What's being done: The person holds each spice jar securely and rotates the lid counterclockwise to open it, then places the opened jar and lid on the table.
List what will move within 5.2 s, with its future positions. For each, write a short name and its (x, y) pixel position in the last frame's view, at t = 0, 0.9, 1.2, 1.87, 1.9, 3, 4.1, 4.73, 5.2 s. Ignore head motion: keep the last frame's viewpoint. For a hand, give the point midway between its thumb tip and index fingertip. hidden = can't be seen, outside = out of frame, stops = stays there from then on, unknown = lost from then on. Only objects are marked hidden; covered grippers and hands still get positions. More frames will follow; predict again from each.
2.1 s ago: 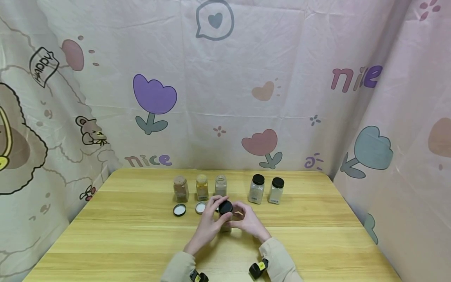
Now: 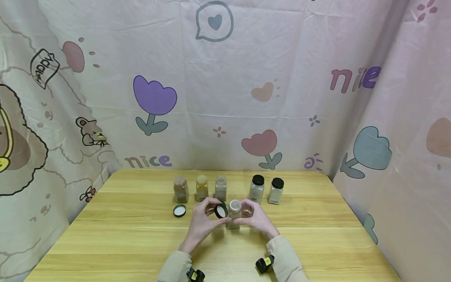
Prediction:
narrow glass spice jar: (235, 215) (238, 210) (239, 206) (239, 196) (239, 196) (238, 188) stops
small black jar lid with white liner: (221, 211) (220, 215) (222, 217) (231, 218) (231, 218) (241, 209) (239, 206) stops
left hand: (221, 214) (221, 217) (221, 220) (229, 220) (230, 219) (232, 214) (235, 211) (230, 211) (225, 205)
right hand: (230, 216) (234, 211) (234, 206) (235, 195) (235, 194) (236, 187) (258, 189) (255, 187) (255, 186)

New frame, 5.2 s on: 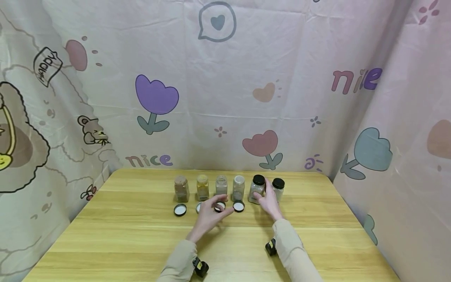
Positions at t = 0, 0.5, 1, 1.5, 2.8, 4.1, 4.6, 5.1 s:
wide glass spice jar: (256, 190) (256, 192) (258, 198) (254, 208) (228, 219) stops
wide black jar lid with white liner: (259, 179) (258, 181) (259, 187) (256, 197) (228, 207) stops
right hand: (255, 186) (255, 188) (257, 195) (252, 210) (224, 219) stops

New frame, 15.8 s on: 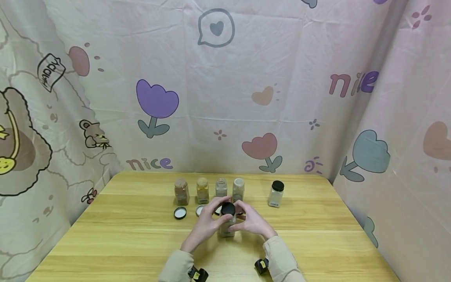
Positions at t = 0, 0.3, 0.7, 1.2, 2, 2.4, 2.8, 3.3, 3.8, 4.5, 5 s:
wide glass spice jar: (228, 222) (228, 222) (228, 222) (228, 222) (233, 222) (239, 222) (247, 220) (253, 216) (257, 208) (257, 198) (257, 194)
wide black jar lid with white liner: (228, 209) (228, 209) (228, 209) (225, 206) (225, 206) (225, 211) (227, 215) (229, 221) (234, 223) (244, 220) (249, 217)
left hand: (227, 208) (227, 208) (228, 209) (226, 205) (225, 208) (225, 215) (229, 218) (230, 226) (236, 228) (245, 224) (249, 219)
right hand: (224, 223) (224, 223) (224, 223) (225, 223) (229, 224) (236, 223) (243, 222) (250, 218) (254, 208) (253, 197) (254, 193)

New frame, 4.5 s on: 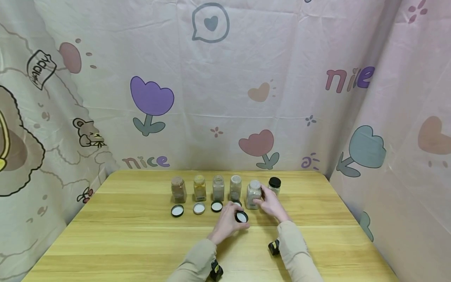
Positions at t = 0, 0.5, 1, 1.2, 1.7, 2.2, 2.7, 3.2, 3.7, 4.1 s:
wide black jar lid with white liner: (241, 217) (246, 214) (249, 211) (250, 210) (253, 208) stops
left hand: (242, 221) (246, 216) (247, 212) (248, 211) (249, 210) (247, 212) (246, 211) (245, 214) (236, 215) (236, 215)
right hand: (250, 194) (251, 190) (252, 187) (255, 187) (264, 187) (273, 185) (278, 182) (277, 183) (273, 185) (271, 187)

